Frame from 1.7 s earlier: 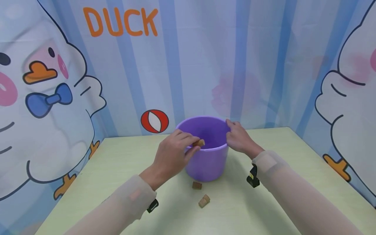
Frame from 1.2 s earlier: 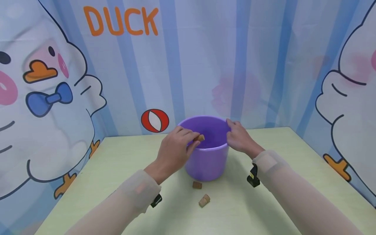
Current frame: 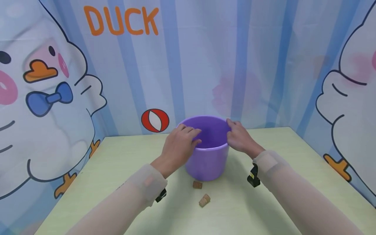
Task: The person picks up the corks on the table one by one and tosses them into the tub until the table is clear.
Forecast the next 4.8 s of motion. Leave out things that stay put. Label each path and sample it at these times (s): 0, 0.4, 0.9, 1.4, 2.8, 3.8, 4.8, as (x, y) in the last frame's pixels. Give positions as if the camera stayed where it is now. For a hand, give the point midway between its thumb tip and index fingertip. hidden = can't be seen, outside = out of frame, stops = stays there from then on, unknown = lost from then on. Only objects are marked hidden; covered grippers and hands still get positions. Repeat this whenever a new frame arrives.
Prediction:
left hand: (199, 135) (200, 137) (203, 142) (204, 148) (206, 172) (201, 191) (202, 195)

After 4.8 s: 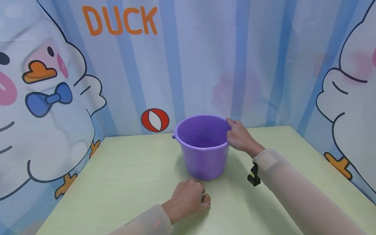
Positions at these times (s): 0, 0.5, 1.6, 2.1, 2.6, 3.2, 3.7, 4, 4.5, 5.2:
light tan cork with wide head: (206, 198) (206, 198) (203, 188) (203, 183) (203, 179) (202, 174) (201, 165) (201, 162) (203, 154) (203, 142)
left hand: (202, 194) (202, 195) (203, 185) (204, 180) (203, 177) (202, 171) (202, 164) (202, 161) (202, 154) (202, 141)

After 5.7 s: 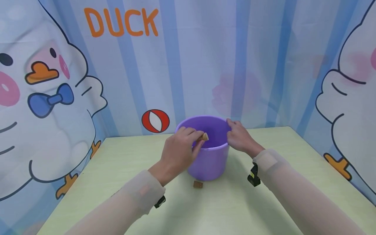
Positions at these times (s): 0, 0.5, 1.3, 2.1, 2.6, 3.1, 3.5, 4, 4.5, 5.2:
left hand: (202, 138) (202, 136) (201, 136) (197, 139) (195, 145) (193, 154) (193, 160) (193, 166) (196, 172) (198, 178)

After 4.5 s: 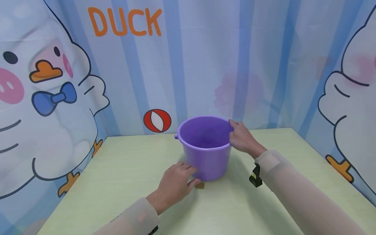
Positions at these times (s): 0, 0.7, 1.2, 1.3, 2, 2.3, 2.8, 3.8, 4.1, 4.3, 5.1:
small brown cork: (200, 185) (200, 185) (200, 185) (200, 185) (200, 185) (200, 185) (200, 185) (199, 184) (199, 181) (198, 179) (199, 173)
left hand: (198, 172) (199, 178) (199, 179) (199, 179) (199, 180) (199, 180) (199, 180) (199, 180) (199, 177) (199, 175) (200, 169)

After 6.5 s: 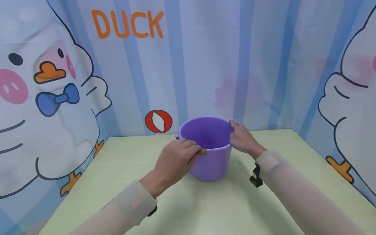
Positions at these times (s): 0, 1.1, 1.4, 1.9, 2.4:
small brown cork: (202, 151) (205, 138) (205, 137) hidden hidden
left hand: (201, 152) (203, 138) (203, 137) (201, 137) (194, 135)

